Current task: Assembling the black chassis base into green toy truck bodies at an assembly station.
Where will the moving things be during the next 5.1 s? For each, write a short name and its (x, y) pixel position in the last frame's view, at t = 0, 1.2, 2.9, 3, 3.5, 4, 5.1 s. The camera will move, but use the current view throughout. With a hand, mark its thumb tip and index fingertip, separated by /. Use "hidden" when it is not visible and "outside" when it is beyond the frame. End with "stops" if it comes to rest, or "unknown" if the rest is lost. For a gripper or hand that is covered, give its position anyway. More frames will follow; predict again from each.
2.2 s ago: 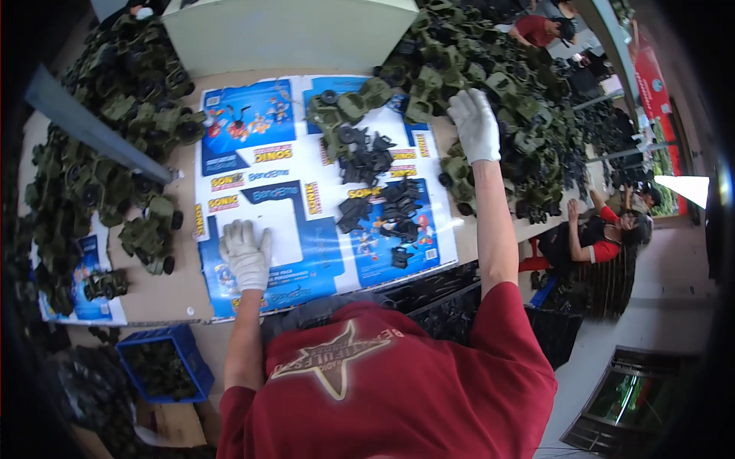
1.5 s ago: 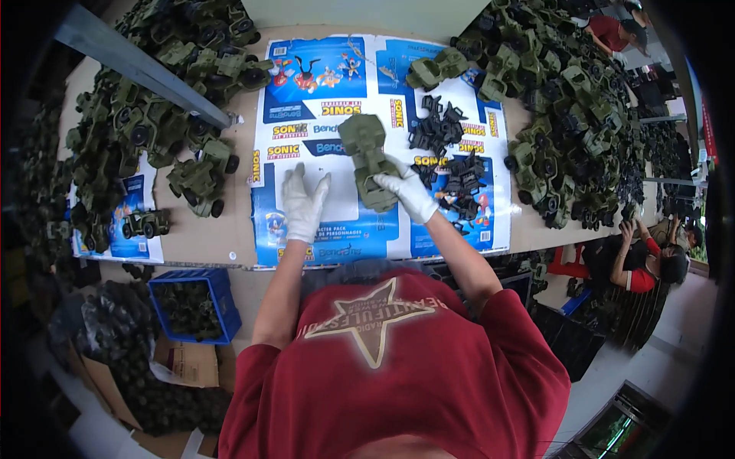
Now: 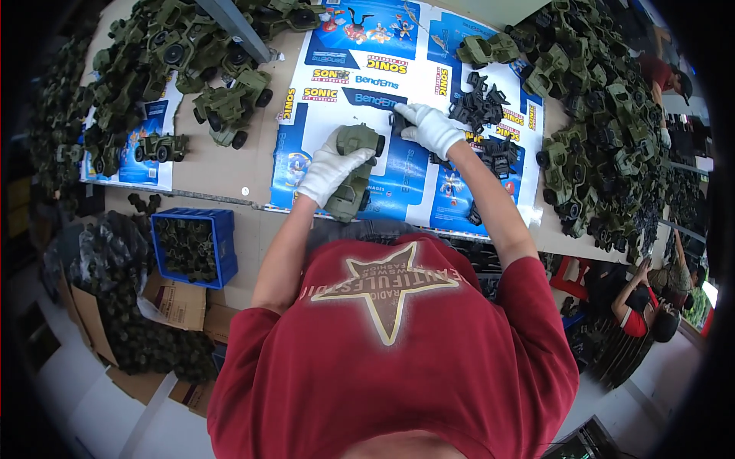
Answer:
green toy truck: (354, 172) (379, 171) hidden hidden hidden hidden hidden
green toy truck: (487, 49) (487, 49) (487, 49) (487, 49) (399, 101) (359, 168) (356, 168)
black plastic chassis part: hidden hidden hidden hidden hidden (473, 85) (441, 112)
left hand: (371, 152)/(359, 130) (393, 149)/(380, 120) (325, 145)/(326, 145) (322, 151)/(324, 152) (325, 140)/(314, 134) (380, 155)/(350, 127) (375, 147)/(360, 125)
right hand: (407, 131)/(397, 107) (391, 119)/(383, 112) (531, 71)/(534, 63) (483, 57)/(503, 56) (377, 137)/(397, 111) (467, 95)/(478, 95) (438, 110)/(448, 108)

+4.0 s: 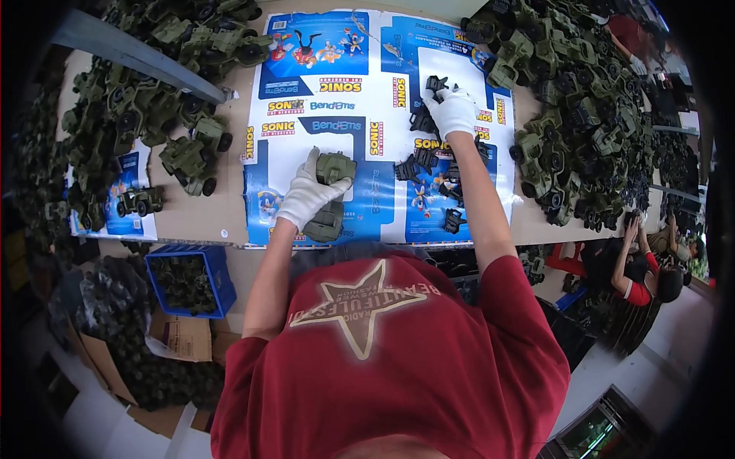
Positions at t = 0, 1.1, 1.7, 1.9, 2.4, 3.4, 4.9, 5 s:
green toy truck: (330, 195) (322, 201) (347, 238) (349, 239) (354, 228) (323, 271) hidden hidden
black plastic chassis part: (435, 88) (403, 125) (379, 169) (380, 166) (371, 160) (325, 205) hidden hidden
black plastic chassis part: hidden hidden hidden hidden hidden (398, 194) (409, 154) (391, 160)
left hand: (347, 180)/(315, 153) (338, 178)/(322, 154) (371, 206)/(371, 183) (370, 205)/(370, 182) (372, 197)/(344, 160) (330, 267)/(329, 188) (313, 223)/(297, 191) (317, 202)/(277, 167)
right hand: (429, 100)/(441, 98) (400, 124)/(410, 119) (396, 183)/(374, 159) (400, 180)/(376, 156) (391, 165)/(363, 154) (330, 272)/(334, 191) (393, 165)/(402, 147) (389, 163)/(394, 149)

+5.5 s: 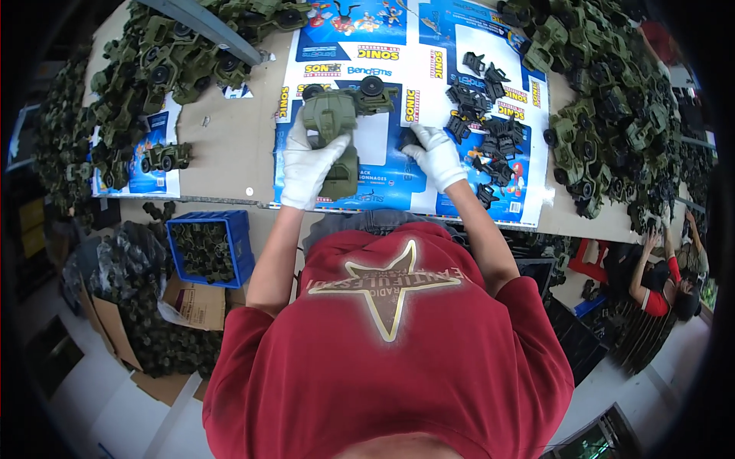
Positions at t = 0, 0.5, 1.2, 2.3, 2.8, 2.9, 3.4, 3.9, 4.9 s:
green toy truck: (332, 140) (369, 185) (367, 184) (391, 176) hidden hidden hidden hidden hidden
green toy truck: (358, 96) (358, 96) (358, 96) (358, 96) (355, 93) (356, 96) (339, 136) (336, 131) (365, 177)
black plastic chassis part: (411, 139) (404, 118) (406, 119) hidden hidden hidden hidden hidden hidden
black plastic chassis part: hidden hidden hidden (461, 127) (461, 127) (461, 127) (451, 123) (418, 143) (405, 127)
left hand: (349, 137)/(326, 103) (388, 175)/(382, 129) (388, 172)/(382, 133) (395, 133)/(381, 110) (339, 118)/(338, 77) (335, 122)/(339, 85) (335, 125)/(350, 114) (350, 125)/(327, 107) (387, 178)/(385, 135)
right hand: (410, 147)/(414, 121) (428, 130)/(399, 113) (426, 122)/(399, 108) (401, 173)/(394, 154) (633, 115)/(620, 101) (557, 100)/(544, 95) (440, 131)/(457, 125) (437, 144)/(445, 139) (424, 138)/(401, 119)

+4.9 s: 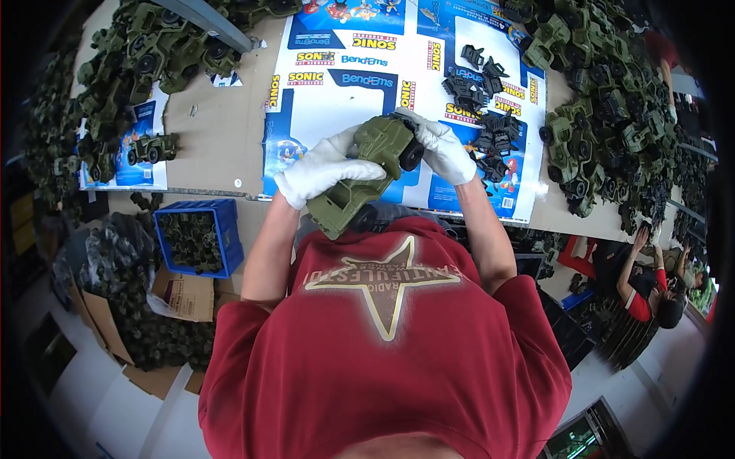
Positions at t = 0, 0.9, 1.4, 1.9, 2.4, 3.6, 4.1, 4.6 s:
green toy truck: (363, 176) (382, 176) (637, 105) hidden hidden hidden hidden hidden
green toy truck: (153, 149) (153, 149) (153, 149) (205, 132) (324, 129) (369, 181) (373, 185) (399, 172)
black plastic chassis part: (480, 189) (480, 189) (480, 189) (480, 189) (480, 189) (414, 129) (416, 133) (424, 110)
left hand: (383, 173)/(382, 128) (393, 158)/(383, 106) (196, 118)/(176, 134) (205, 138)/(210, 137) (306, 137)/(302, 120) (387, 179)/(389, 149) (391, 176)/(391, 157) (419, 170)/(405, 126)
right hand: (422, 133)/(398, 112) (393, 142)/(402, 109) (642, 116)/(630, 102) (494, 139)/(486, 140) (491, 166)/(498, 168) (423, 147)/(411, 116) (434, 145)/(414, 121) (442, 108)/(420, 103)

